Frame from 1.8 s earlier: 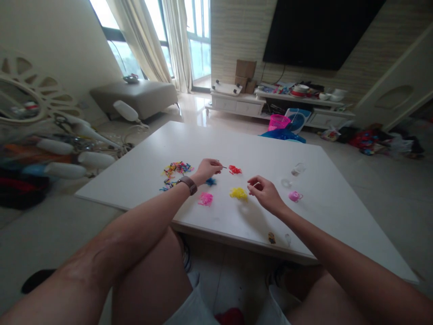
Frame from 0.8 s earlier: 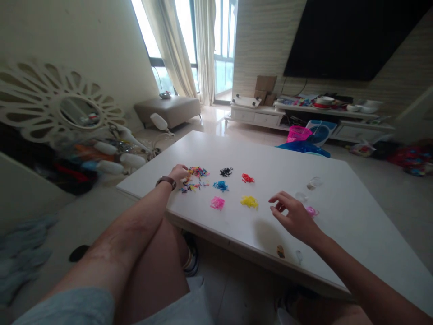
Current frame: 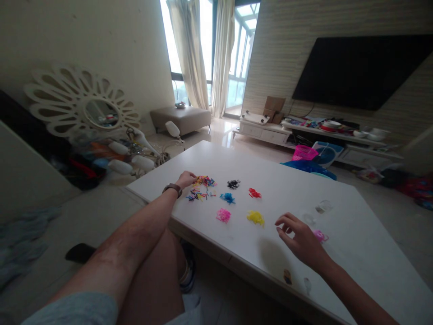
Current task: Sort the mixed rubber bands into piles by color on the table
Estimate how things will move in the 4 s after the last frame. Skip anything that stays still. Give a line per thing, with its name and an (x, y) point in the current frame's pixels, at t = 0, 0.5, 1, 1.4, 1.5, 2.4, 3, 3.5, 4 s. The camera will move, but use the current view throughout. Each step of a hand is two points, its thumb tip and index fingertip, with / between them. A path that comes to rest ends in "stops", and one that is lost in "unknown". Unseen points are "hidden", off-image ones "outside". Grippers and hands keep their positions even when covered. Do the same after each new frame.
right hand: (279, 229)/(277, 230) (277, 230)/(276, 232) (275, 231)/(275, 235) (275, 232)/(274, 237) (275, 232)/(274, 237) (276, 235)/(275, 240) stops

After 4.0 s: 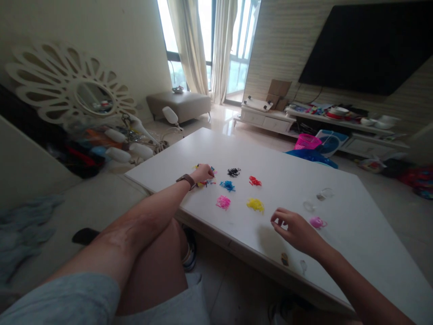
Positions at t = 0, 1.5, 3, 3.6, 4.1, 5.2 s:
left hand: (211, 178)/(213, 177) (262, 212)/(266, 214) (271, 212)/(268, 213) (271, 211)/(266, 215) (264, 203)/(260, 204) (256, 197)/(265, 208)
right hand: (273, 223)/(273, 227) (269, 215)/(268, 215) (273, 213)/(272, 215) (274, 213)/(273, 217) (279, 207)/(279, 211) (252, 210)/(250, 211)

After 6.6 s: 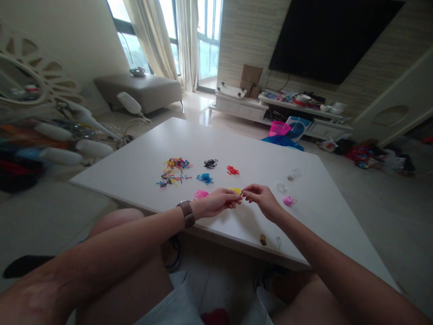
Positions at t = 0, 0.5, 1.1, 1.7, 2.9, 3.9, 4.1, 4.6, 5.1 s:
black rubber band: (242, 193) (244, 191) (210, 161) hidden hidden hidden hidden hidden hidden
red rubber band: hidden hidden hidden (229, 173) (253, 189) (252, 186) (249, 181) (254, 192) (234, 174)
left hand: (244, 198)/(242, 200) (243, 197)/(239, 201) (213, 157)/(210, 160) (229, 158)/(237, 166) (251, 191)/(251, 187) (247, 184)/(246, 185) (241, 176)/(241, 177) (252, 193)/(250, 194) (232, 176)/(232, 176)
right hand: (242, 193)/(242, 194) (247, 188)/(249, 189) (256, 191)/(256, 190) (256, 192)/(254, 193) (256, 191)/(256, 194) (258, 191)/(257, 193) (260, 189)/(259, 192) (259, 193)/(258, 194) (261, 195)/(258, 194)

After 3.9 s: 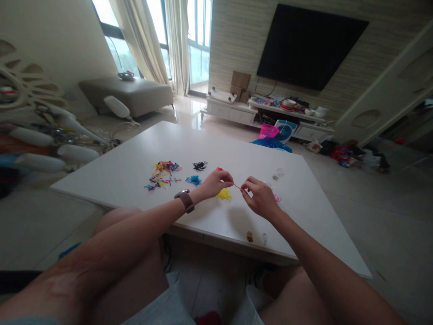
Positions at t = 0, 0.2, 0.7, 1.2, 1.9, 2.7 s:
red rubber band: (237, 186) (235, 181) (239, 192) (222, 175) hidden hidden
left hand: (233, 184)/(232, 185) (227, 177)/(227, 177) (237, 192)/(236, 193) (220, 177)/(221, 177) (218, 163)/(217, 164) (154, 174)/(156, 169)
right hand: (243, 190)/(242, 192) (245, 188)/(244, 191) (244, 192)/(243, 193) (246, 193)/(244, 193) (246, 196)/(244, 197) (247, 198)/(246, 201)

